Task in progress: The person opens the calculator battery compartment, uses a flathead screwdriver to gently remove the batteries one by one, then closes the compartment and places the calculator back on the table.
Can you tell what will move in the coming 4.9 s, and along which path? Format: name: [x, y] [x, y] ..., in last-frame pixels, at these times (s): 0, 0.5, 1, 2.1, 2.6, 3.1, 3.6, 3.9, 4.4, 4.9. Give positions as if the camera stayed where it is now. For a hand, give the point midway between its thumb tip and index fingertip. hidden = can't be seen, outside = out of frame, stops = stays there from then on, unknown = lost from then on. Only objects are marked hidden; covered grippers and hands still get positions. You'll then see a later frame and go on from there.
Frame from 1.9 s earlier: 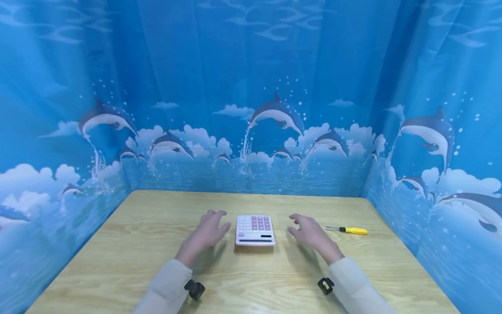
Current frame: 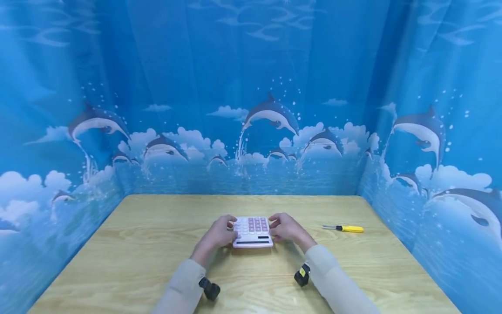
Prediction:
pink and white calculator: [253, 232] [252, 232] [253, 232] [253, 228] [254, 227] [252, 224] [250, 221] [248, 220] [248, 221] [253, 222]
right hand: [269, 228] [267, 228] [267, 229] [266, 230] [266, 229] [266, 224] [267, 219] [266, 218] [267, 213] [268, 218]

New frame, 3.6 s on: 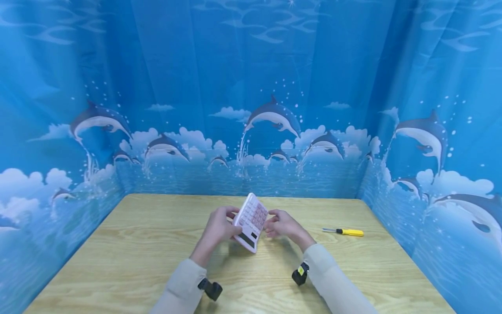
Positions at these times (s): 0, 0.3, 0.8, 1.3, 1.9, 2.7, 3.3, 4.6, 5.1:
pink and white calculator: [250, 222] [249, 222] [249, 223] [253, 223] [256, 229] [257, 234] [258, 238] [253, 228] [251, 230]
right hand: [268, 220] [266, 219] [268, 215] [268, 220] [266, 234] [266, 239] [268, 240] [266, 231] [265, 234]

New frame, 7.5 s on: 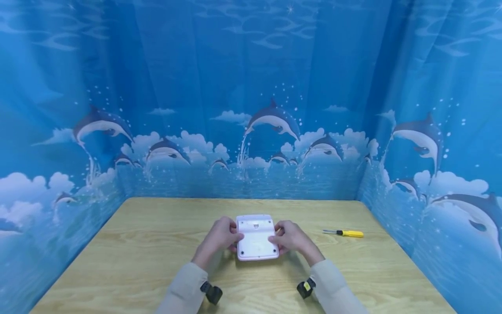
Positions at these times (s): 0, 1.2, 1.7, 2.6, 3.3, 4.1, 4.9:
left hand: [238, 233] [239, 232] [238, 236] [239, 241] [240, 244] [240, 243] [239, 239]

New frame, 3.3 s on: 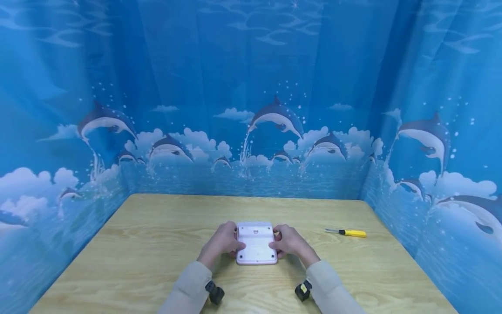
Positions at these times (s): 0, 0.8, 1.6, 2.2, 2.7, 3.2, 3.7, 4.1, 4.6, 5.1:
right hand: [270, 239] [270, 239] [270, 238] [270, 237] [270, 238] [270, 238] [270, 239] [270, 239] [271, 233] [263, 224]

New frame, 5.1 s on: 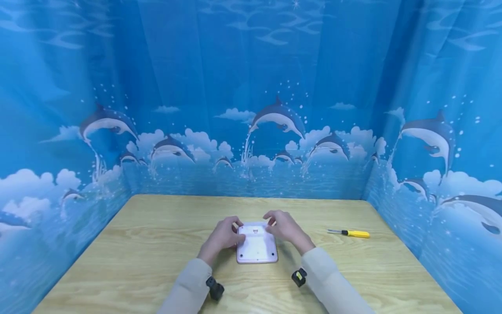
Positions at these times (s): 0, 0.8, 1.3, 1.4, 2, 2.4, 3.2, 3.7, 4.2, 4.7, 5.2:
right hand: [264, 225] [256, 227] [253, 228] stops

